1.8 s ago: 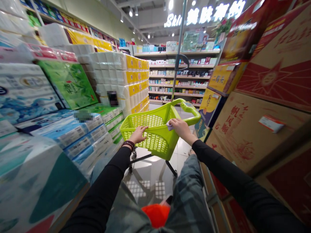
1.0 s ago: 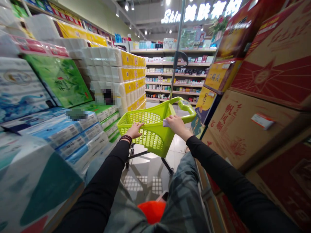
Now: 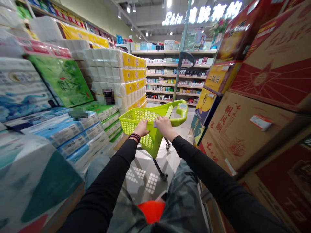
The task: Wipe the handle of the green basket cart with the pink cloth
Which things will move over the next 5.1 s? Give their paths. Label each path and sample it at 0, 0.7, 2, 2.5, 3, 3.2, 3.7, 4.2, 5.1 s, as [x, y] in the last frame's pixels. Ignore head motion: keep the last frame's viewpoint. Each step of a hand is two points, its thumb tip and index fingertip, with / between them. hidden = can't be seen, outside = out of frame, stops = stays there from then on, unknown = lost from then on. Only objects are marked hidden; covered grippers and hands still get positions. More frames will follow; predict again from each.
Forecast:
pink cloth: [156, 123] [160, 122] [156, 120] [156, 122] [167, 121] [163, 120] [156, 122] [161, 122] [172, 120]
left hand: [149, 131]/[149, 121] [148, 129]/[151, 119] [143, 130]/[147, 120] [143, 130]/[148, 119] [146, 130]/[150, 119] [148, 131]/[149, 119] [154, 131]/[153, 119] [157, 129]/[156, 118] [159, 131]/[158, 120]
right hand: [158, 122]/[158, 122] [162, 123]/[158, 119] [164, 128]/[155, 123] [157, 121]/[155, 119] [168, 120]/[167, 118] [164, 120]/[165, 119] [157, 123]/[154, 119] [160, 124]/[159, 118] [172, 120]/[169, 119]

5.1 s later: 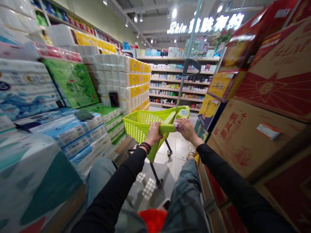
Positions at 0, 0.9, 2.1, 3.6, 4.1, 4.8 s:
pink cloth: [177, 125] [156, 127] [153, 123] [157, 120] [152, 116] [152, 118]
left hand: [163, 135]/[162, 124] [149, 133]/[148, 122] [148, 128]/[151, 125] [150, 127]/[151, 127] [145, 124]/[147, 123] [142, 124]/[143, 124]
right hand: [177, 125]/[173, 124] [155, 128]/[153, 122] [153, 122]/[153, 123] [155, 118]/[157, 122] [151, 114]/[154, 118] [152, 117]/[151, 116]

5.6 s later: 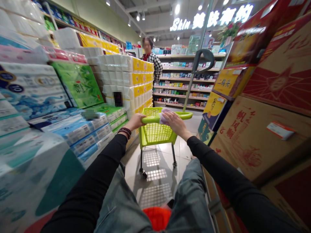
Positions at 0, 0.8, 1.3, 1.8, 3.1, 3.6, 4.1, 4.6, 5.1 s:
pink cloth: [165, 116] [168, 115] [166, 116] [166, 113] [150, 117] [166, 114] [168, 117] [165, 117] [160, 117]
left hand: [146, 124]/[145, 122] [142, 123]/[141, 122] [138, 123]/[137, 121] [143, 122]/[145, 118] [141, 123]/[145, 119] [140, 122]/[144, 119] [138, 122]/[141, 119] stops
right hand: [165, 122]/[161, 115] [168, 121]/[165, 113] [166, 120]/[163, 113] [163, 114]/[161, 112] [149, 115]/[151, 117] [169, 114]/[169, 113] [168, 121]/[167, 114] [164, 123]/[161, 115] [153, 123]/[150, 115]

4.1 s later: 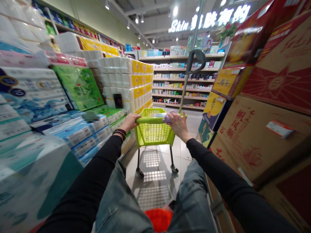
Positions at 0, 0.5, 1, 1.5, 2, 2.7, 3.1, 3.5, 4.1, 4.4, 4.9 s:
pink cloth: [168, 118] [165, 117] [159, 118] [157, 118] [154, 118] [148, 120] [173, 119] [166, 119] [163, 120] [163, 119] [166, 122]
left hand: [138, 123]/[141, 120] [138, 123]/[141, 121] [139, 124]/[142, 121] [138, 124]/[141, 122] [138, 124]/[142, 121] [139, 123]/[143, 121] [137, 123]/[140, 121] [138, 123]/[141, 121] [149, 125]/[149, 111] [154, 126]/[153, 113] [149, 126]/[149, 114]
right hand: [168, 122]/[167, 114] [163, 123]/[161, 115] [153, 123]/[150, 116] [150, 123]/[147, 117] [151, 119]/[151, 113] [148, 123]/[142, 118] [175, 122]/[171, 115] [166, 123]/[165, 115] [161, 118]/[167, 119] [162, 117]/[163, 117] [169, 125]/[165, 118]

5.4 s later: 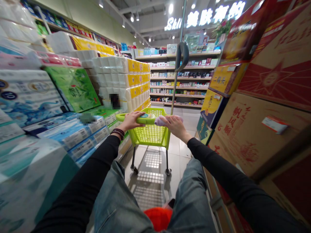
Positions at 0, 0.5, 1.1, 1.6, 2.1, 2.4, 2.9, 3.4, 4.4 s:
pink cloth: [162, 121] [157, 119] [157, 118] [168, 121] [159, 120] [173, 121] [167, 121] [159, 118] [173, 122]
right hand: [165, 124]/[159, 117] [152, 121]/[154, 114] [154, 118]/[156, 116] [171, 124]/[167, 117] [161, 125]/[153, 119] [176, 121]/[172, 117] [169, 119]/[167, 119] [157, 118]/[157, 115] [176, 121]/[172, 117]

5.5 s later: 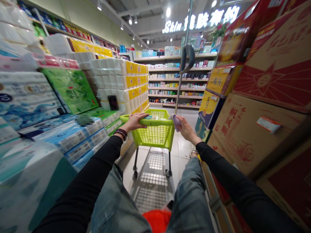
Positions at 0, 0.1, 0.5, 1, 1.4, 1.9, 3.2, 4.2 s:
pink cloth: [176, 122] [177, 122] [166, 123] [169, 118] [163, 121] stops
left hand: [147, 127]/[149, 115] [147, 127]/[149, 115] [144, 127]/[146, 115] [148, 127]/[148, 116] [158, 119]/[155, 121] [154, 119]/[153, 115] [149, 118]/[151, 117] [145, 117]/[149, 116]
right hand: [177, 125]/[174, 117] [178, 124]/[176, 116] [167, 124]/[163, 120] [171, 114]/[169, 120] [162, 121]/[164, 123] [163, 118]/[165, 123] [165, 129]/[159, 123] [167, 126]/[162, 120]

